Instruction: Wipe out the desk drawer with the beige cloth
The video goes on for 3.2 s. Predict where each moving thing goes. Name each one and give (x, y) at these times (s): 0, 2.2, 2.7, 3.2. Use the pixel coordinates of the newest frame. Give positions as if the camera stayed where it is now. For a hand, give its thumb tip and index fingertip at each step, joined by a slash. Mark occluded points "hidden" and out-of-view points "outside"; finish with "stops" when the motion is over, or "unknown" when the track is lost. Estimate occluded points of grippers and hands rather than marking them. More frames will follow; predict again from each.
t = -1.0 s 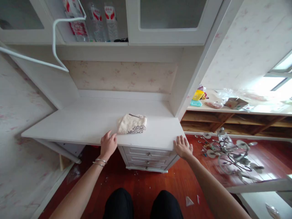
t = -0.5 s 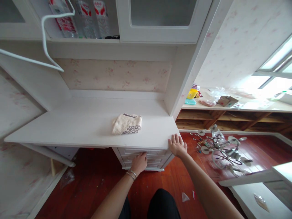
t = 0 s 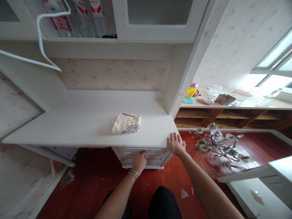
beige patterned cloth: (126, 123) (129, 135) (132, 136) (130, 138)
wooden desk drawer with white front: (143, 151) (144, 183) stops
right hand: (169, 138)/(172, 134) (134, 144)/(133, 140) (138, 136)/(140, 137) (140, 153)/(133, 153)

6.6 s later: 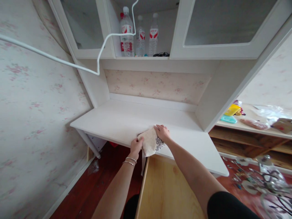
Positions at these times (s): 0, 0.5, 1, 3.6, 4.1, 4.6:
beige patterned cloth: (151, 141) (152, 147) (173, 185) (159, 212) (163, 175) (185, 183)
left hand: (142, 138)/(141, 140) (138, 138)/(137, 139) (160, 165)/(158, 163) unknown
right hand: (155, 128)/(155, 127) (156, 136)/(159, 139) (182, 167)/(181, 172) outside/(152, 200) (153, 181)/(154, 166) (176, 189)/(175, 174)

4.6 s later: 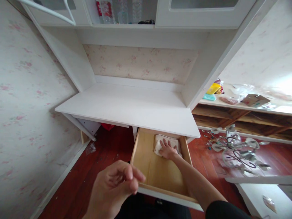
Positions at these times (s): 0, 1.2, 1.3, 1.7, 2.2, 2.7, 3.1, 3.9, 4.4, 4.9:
beige patterned cloth: (167, 147) (161, 170) (154, 169) (148, 153) (155, 146) (169, 154) (169, 172) (148, 154) (156, 146) (168, 155)
left hand: (131, 182)/(130, 179) (138, 186)/(140, 191) (138, 185)/(139, 191) (136, 185)/(139, 187) (137, 185)/(140, 187) (138, 186)/(140, 190) (138, 186)/(140, 190) (137, 186)/(139, 188) (136, 186)/(139, 188) (137, 186)/(139, 191)
right hand: (160, 151)/(160, 141) (160, 184)/(154, 165) (150, 181)/(146, 163) (139, 158)/(140, 147) (150, 151)/(150, 141) (165, 161)/(162, 149) (169, 185)/(162, 168) (140, 159)/(140, 149) (150, 150)/(149, 142) (165, 161)/(161, 151)

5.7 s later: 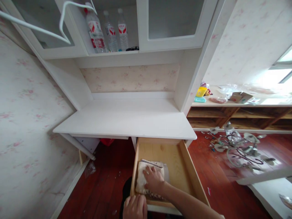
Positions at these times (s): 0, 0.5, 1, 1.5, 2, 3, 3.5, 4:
beige patterned cloth: (151, 178) (151, 153) (171, 154) (173, 177) (154, 180) (171, 159) (174, 183) (150, 179)
right hand: (147, 190)/(144, 173) (145, 156)/(143, 150) (171, 160)/(163, 151) (178, 186)/(167, 174) (155, 191)/(148, 177) (176, 167)/(168, 156) (179, 197)/(170, 180) (145, 196)/(145, 176)

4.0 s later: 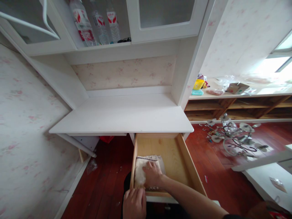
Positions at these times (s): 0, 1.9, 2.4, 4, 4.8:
beige patterned cloth: (149, 172) hidden (149, 164) hidden (149, 148)

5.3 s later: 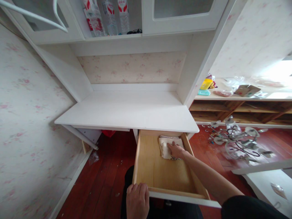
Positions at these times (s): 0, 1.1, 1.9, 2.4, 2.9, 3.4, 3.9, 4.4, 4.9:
beige patterned cloth: (172, 147) (151, 168) (161, 146) (173, 155) (169, 172) (151, 154) (163, 145) (174, 160) (162, 162)
right hand: (174, 153)/(168, 144) (147, 176)/(145, 164) (160, 150)/(158, 143) (174, 164)/(171, 156) (164, 181)/(162, 166) (145, 159)/(145, 149) (161, 150)/(161, 142) (176, 169)/(172, 158) (167, 180)/(158, 161)

